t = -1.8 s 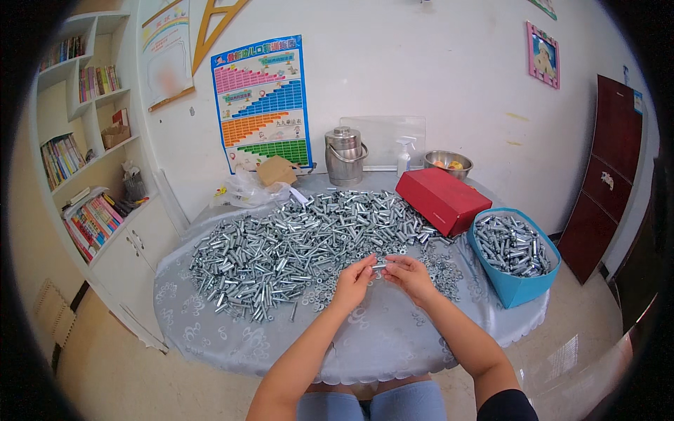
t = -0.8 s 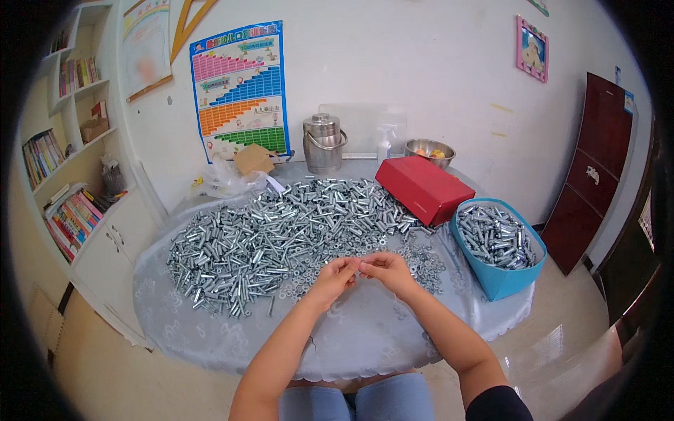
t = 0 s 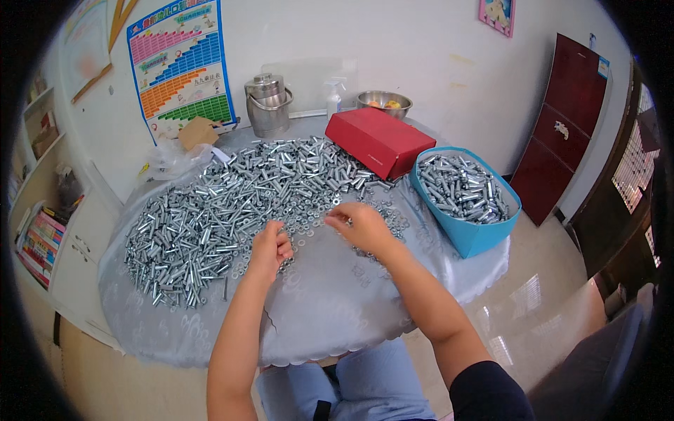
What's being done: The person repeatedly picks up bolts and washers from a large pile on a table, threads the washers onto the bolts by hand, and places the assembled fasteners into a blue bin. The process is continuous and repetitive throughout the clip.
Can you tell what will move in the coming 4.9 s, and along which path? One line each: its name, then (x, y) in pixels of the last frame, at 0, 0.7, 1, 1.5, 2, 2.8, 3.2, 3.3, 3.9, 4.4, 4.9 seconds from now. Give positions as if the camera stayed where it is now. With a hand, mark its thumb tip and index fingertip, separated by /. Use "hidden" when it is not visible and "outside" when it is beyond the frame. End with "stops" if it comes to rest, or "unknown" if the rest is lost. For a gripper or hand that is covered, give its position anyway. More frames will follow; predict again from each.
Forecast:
silver bolt with sleeve: (282, 230) (265, 230) (267, 231) (291, 238) (296, 240) (299, 237) (302, 240) (300, 238) (292, 231) (295, 233) (300, 239)
left hand: (280, 223)/(277, 234) (263, 219)/(266, 233) (266, 220)/(269, 233) (290, 227)/(288, 242) (296, 230)/(292, 246) (297, 219)/(299, 243) (303, 221)/(305, 243) (296, 220)/(301, 239) (286, 217)/(293, 230) (294, 223)/(298, 232) (304, 228)/(306, 238)
right hand: (329, 220)/(333, 217) (311, 250)/(304, 237) (317, 251)/(311, 242) (311, 232)/(310, 229) (310, 232)/(309, 232) (307, 238)/(306, 232) (311, 236)/(308, 231) (317, 223)/(312, 221) (319, 239)/(318, 233) (320, 240)/(322, 234) (314, 230)/(314, 228)

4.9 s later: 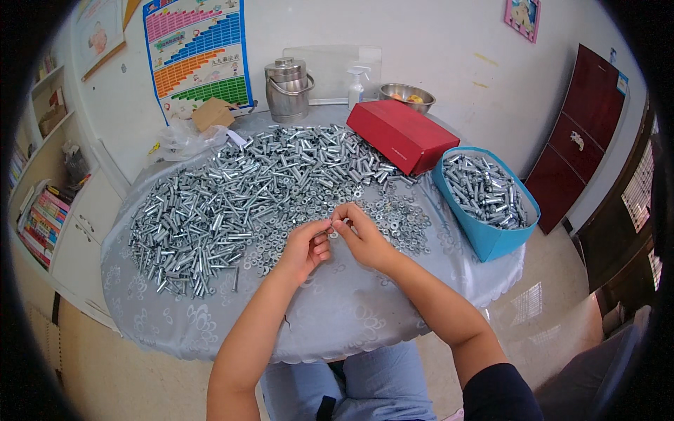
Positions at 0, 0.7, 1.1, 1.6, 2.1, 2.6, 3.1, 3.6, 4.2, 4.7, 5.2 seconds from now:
silver bolt with sleeve: (320, 232) (320, 232) (323, 231) (329, 236) (319, 231) (322, 235) (324, 232) (321, 235) (325, 240) (330, 243) (330, 242)
silver hex nut: hidden hidden hidden hidden hidden (371, 238) (334, 227) (330, 233) (334, 239) stops
left hand: (325, 220)/(326, 230) (324, 220)/(328, 226) (322, 218)/(326, 226) (329, 223)/(333, 233) (321, 220)/(326, 230) (326, 222)/(326, 235) (322, 220)/(324, 231) (312, 212)/(313, 246) (317, 218)/(318, 250) (324, 222)/(320, 254) (322, 221)/(318, 252)
right hand: (336, 223)/(336, 221) (331, 230)/(331, 224) (333, 229)/(329, 221) (345, 214)/(338, 214) (375, 224)/(375, 215) (373, 243)/(376, 235) (335, 235)/(335, 224) (332, 235)/(335, 231) (336, 238)/(343, 246) (335, 246)/(340, 247) (335, 241)/(343, 253)

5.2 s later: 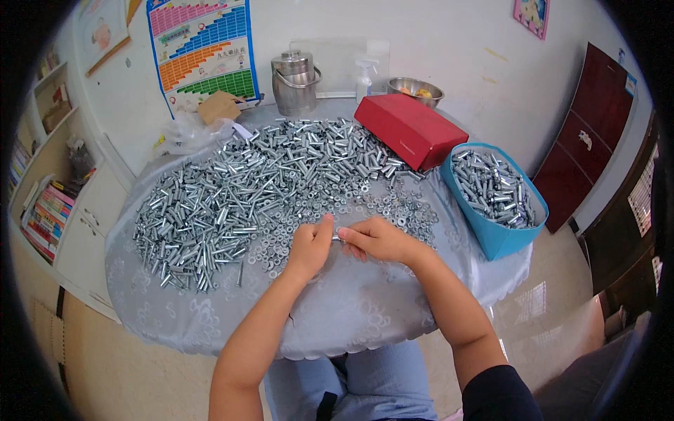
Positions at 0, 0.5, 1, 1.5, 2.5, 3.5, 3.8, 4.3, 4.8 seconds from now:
silver metal sleeve: hidden hidden hidden hidden hidden (396, 166) (362, 199) (347, 214) (343, 220)
left hand: (329, 216)/(324, 248) (332, 217)/(326, 248) (331, 217)/(326, 248) (330, 217)/(325, 249) (294, 200)/(316, 224) (258, 203)/(262, 196) (274, 216)/(276, 208) (267, 224)/(266, 220) (274, 238)/(274, 228)
right hand: (341, 236)/(349, 248) (340, 247)/(342, 241) (340, 237)/(351, 252) (339, 231)/(348, 252) (485, 157)/(458, 153) (393, 169)/(394, 162) (362, 201)/(364, 190) (353, 225)/(351, 214) (349, 230)/(347, 220)

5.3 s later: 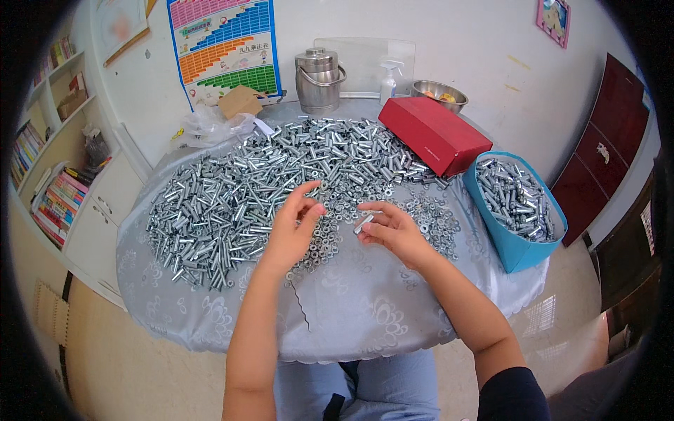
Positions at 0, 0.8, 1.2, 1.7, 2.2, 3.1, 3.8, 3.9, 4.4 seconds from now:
silver metal sleeve: (363, 224) (381, 205) (383, 208) (385, 211) (381, 218) (356, 233) (352, 232) stops
silver threaded bolt: (306, 214) (354, 207) (358, 211) (361, 214) (364, 223) (360, 229) (357, 228) stops
left hand: (322, 209)/(322, 194) (342, 211)/(343, 203) (344, 213)/(347, 207) (347, 219)/(350, 211) (356, 226)/(359, 220) (353, 211)/(354, 242) (335, 201)/(327, 233) (334, 202)/(329, 234) (345, 215)/(338, 239)
right hand: (366, 226)/(360, 215) (380, 209)/(378, 201) (383, 212)/(382, 202) (383, 216)/(382, 207) (370, 224)/(370, 212) (368, 225)/(369, 220) (366, 237)/(366, 230) (365, 235)/(366, 229) (368, 221)/(366, 220)

